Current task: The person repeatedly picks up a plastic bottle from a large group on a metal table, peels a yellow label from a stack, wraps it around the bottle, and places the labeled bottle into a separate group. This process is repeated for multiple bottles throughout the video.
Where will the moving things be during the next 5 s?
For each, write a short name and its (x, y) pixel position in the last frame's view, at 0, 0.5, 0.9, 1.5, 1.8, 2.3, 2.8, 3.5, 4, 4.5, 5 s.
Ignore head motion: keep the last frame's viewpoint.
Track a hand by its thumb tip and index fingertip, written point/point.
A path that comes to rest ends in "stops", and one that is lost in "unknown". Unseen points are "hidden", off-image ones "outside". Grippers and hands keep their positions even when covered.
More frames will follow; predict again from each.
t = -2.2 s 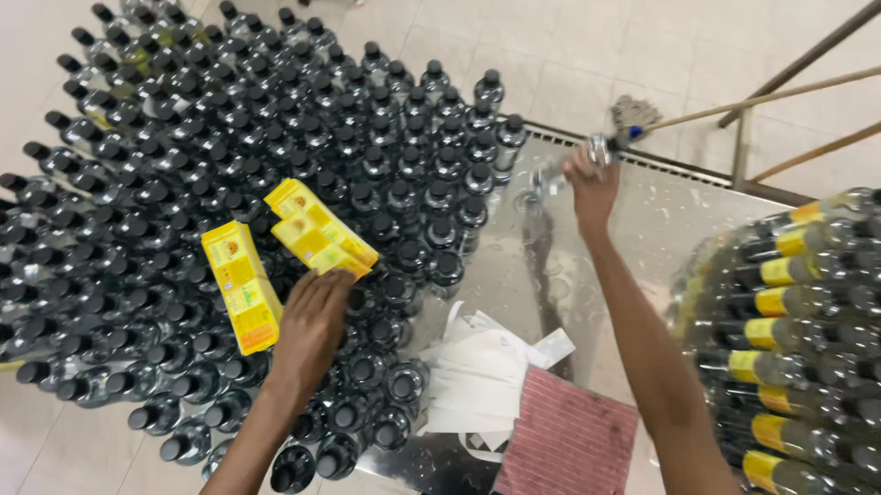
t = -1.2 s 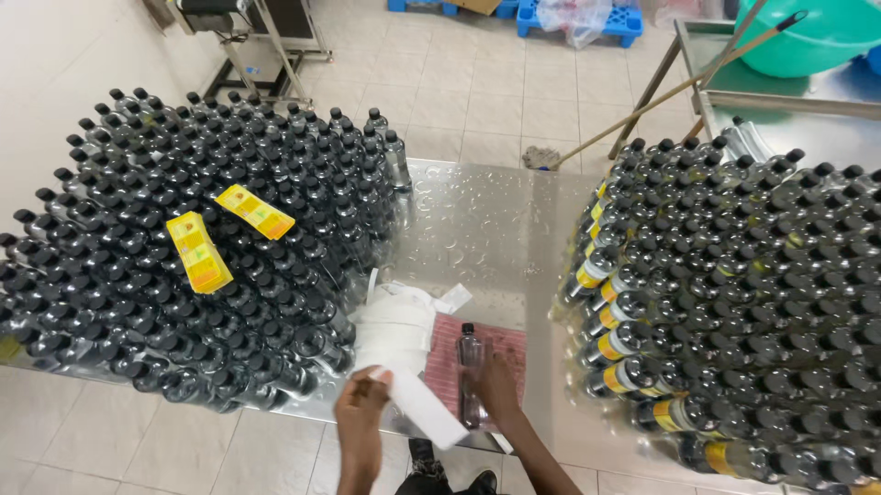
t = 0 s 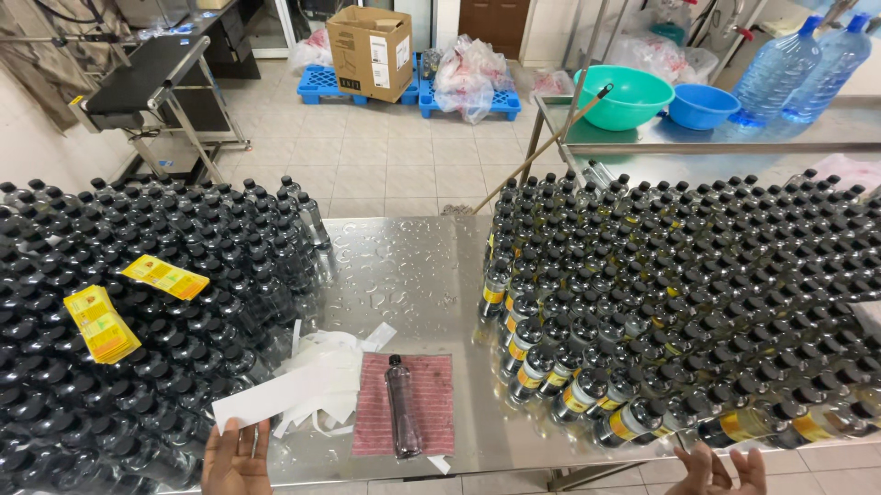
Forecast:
yellow label: (268, 399) (396, 392) (395, 404) (353, 372) (347, 372) (357, 379) (394, 379) (428, 363) (398, 362) (389, 364) (400, 369)
left hand: (231, 430)/(218, 425) (357, 404)/(348, 399) (384, 411)/(382, 408) (343, 373)/(344, 360) (333, 378)/(336, 367) (349, 378)/(356, 377) (385, 369)/(374, 345) (405, 372)/(393, 360) (386, 367)/(387, 360) (378, 364)/(381, 361) (377, 364)/(384, 361)
right hand: (705, 445)/(751, 455) (466, 436)/(465, 417) (382, 417)/(382, 392) (335, 377)/(344, 349) (325, 378)/(341, 347) (339, 378)/(352, 349) (391, 361)/(398, 345) (401, 380)/(399, 350) (393, 370)/(395, 345) (389, 373)/(387, 355) (394, 372)/(398, 346)

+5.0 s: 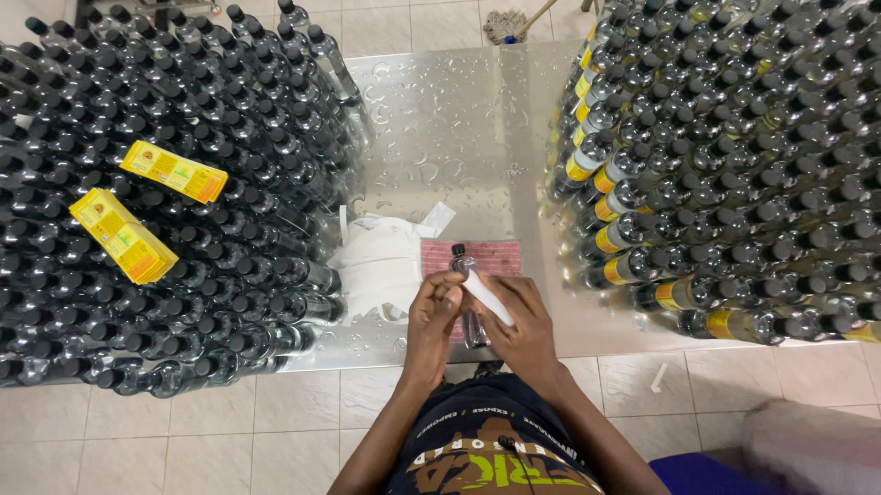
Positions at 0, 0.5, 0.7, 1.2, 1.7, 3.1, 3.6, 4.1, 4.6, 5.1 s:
yellow label: (486, 296) (495, 305) (499, 300) (511, 273) (506, 288) (503, 276) (476, 333) (487, 269) (479, 310) (476, 271)
white label backing strip: hidden hidden hidden hidden hidden (448, 272) (464, 292) (448, 299) (463, 294) (409, 274)
left hand: (456, 289)/(462, 280) (471, 294)/(472, 291) (471, 288)/(474, 287) (501, 312)/(479, 281) (486, 300)/(475, 281) (425, 282)/(428, 263) (454, 283)/(441, 253) (422, 298)/(432, 276) (473, 294)/(478, 274) (375, 268)/(386, 261)
right hand: (479, 301)/(485, 272) (483, 309)/(487, 288) (486, 305)/(496, 286) (547, 261)/(553, 261) (487, 308)/(487, 277) (534, 281)/(523, 284) (491, 274)/(492, 252) (512, 262)/(504, 256) (484, 286)/(480, 281) (512, 268)/(506, 261)

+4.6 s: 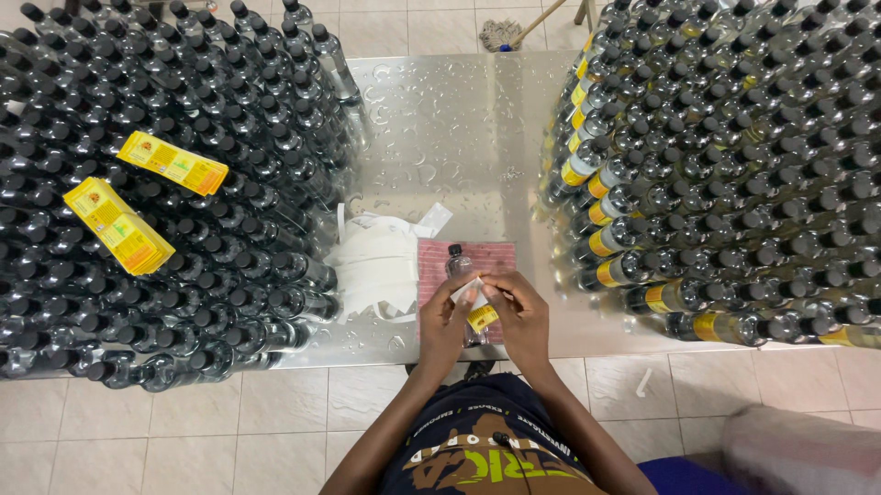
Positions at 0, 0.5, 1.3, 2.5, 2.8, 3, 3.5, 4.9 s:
yellow label: (479, 308) (474, 270) (443, 291) (471, 298) stops
white label backing strip: (464, 292) (406, 272) hidden hidden hidden hidden hidden hidden
left hand: (474, 292)/(479, 272) (372, 266)/(384, 259) (425, 288)/(427, 282) (454, 300)/(446, 305) stops
right hand: (486, 283)/(481, 279) (511, 268)/(506, 261) (472, 321)/(454, 320) (485, 296)/(486, 296) (483, 294)/(486, 293) (482, 293)/(486, 293) (481, 294)/(485, 293) (472, 305)/(484, 299)

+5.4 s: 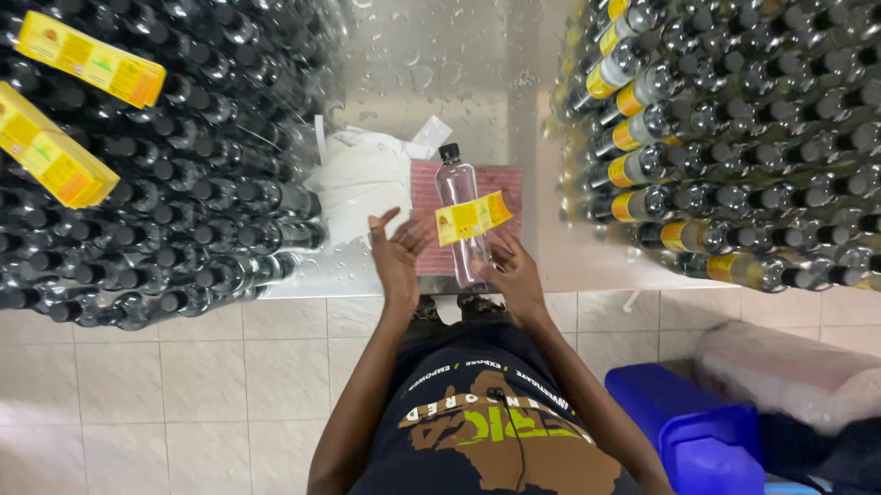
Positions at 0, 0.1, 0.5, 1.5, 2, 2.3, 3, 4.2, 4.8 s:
clear plastic bottle with black cap: (464, 220) (455, 229) (439, 286) (502, 244) (482, 249) (505, 263) (477, 219) (595, 136) (603, 103)
yellow label: (471, 219) (463, 228) (453, 285) (516, 253) (494, 259) (508, 258) (489, 230) (585, 140) (597, 106)
left hand: (375, 220)/(396, 210) (368, 202)/(384, 178) (406, 195)/(404, 229) (505, 181)/(500, 222) (460, 159)/(455, 199) (428, 150)/(477, 148) (433, 188)/(452, 189) (536, 249)/(516, 186) (161, 172)/(148, 145)
right hand: (473, 268)/(500, 227) (475, 282)/(493, 230) (496, 265)/(481, 219) (491, 266)/(564, 191) (485, 307)/(494, 255) (529, 319)/(479, 300) (490, 267)/(522, 227) (602, 136)/(622, 120) (558, 131)/(586, 97)

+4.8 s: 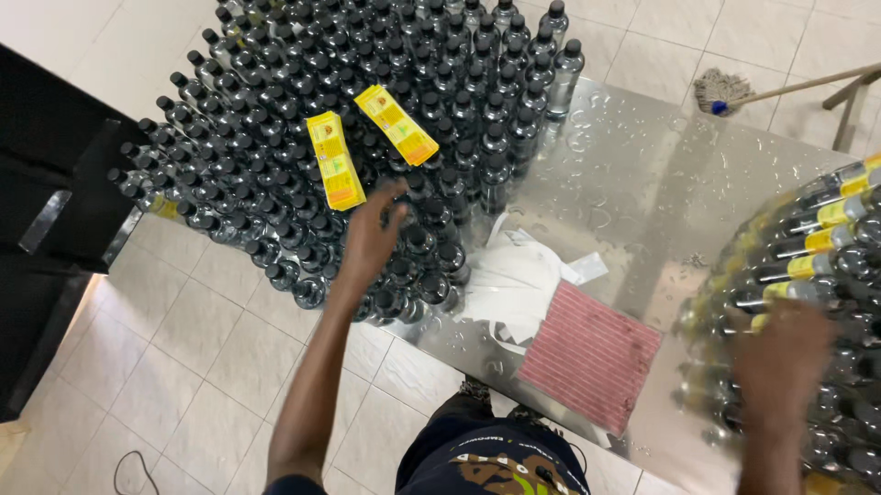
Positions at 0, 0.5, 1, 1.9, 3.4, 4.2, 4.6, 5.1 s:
clear plastic bottle with black cap: hidden (498, 184) (583, 234) (602, 353) (631, 373) stops
yellow label: (396, 124) (393, 119) (369, 151) (577, 331) (639, 403) (633, 394) (636, 432) (667, 386)
white label backing strip: hidden hidden hidden hidden hidden (600, 347) (627, 380) (625, 378)
left hand: (405, 208)/(406, 187) (404, 169)/(416, 154) (372, 170)/(361, 164) (542, 312)/(543, 301) (621, 379)/(625, 371) (580, 330)/(586, 322) (633, 367)/(643, 351) (627, 389)/(630, 347)
right hand: (726, 317)/(767, 300) (491, 199)/(514, 165) (559, 238)/(592, 233) (622, 346)/(632, 331) (638, 382)/(624, 372) (689, 409)/(686, 390) (644, 386)/(643, 373) (667, 377)/(667, 369)

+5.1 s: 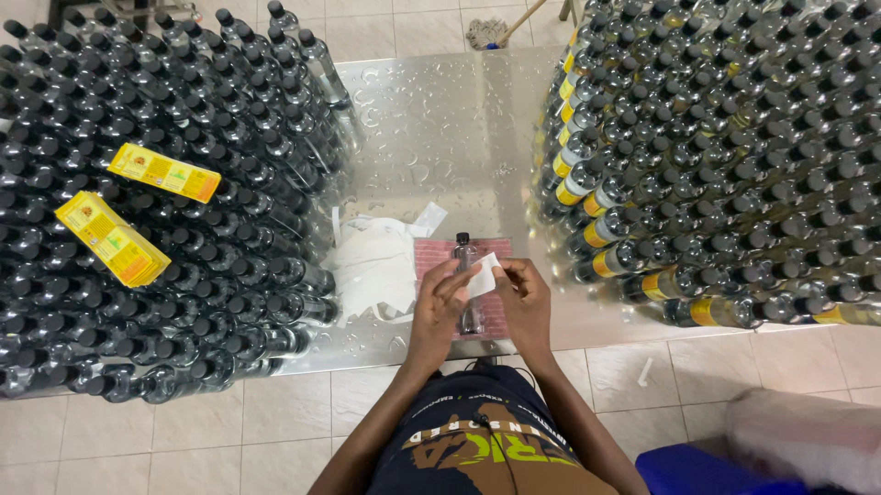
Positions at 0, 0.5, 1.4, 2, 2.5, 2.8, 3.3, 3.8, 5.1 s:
yellow label: (482, 276) (463, 305) (452, 250) (428, 274) (459, 280) (460, 278) (463, 281) stops
white label backing strip: (463, 290) (446, 286) (376, 295) hidden hidden hidden hidden hidden hidden
left hand: (465, 297)/(456, 263) (448, 279)/(452, 264) (334, 303)/(340, 289) (405, 274)/(431, 283) (424, 274)/(426, 269) (426, 267)/(424, 266) (436, 279)/(429, 278) (448, 280)/(439, 280) (447, 281)/(438, 283)
right hand: (498, 271)/(496, 265) (458, 286)/(460, 277) (466, 248)/(460, 238) (455, 286)/(442, 277) (495, 293)/(496, 261) (503, 294)/(488, 283) (486, 283)/(487, 278) stops

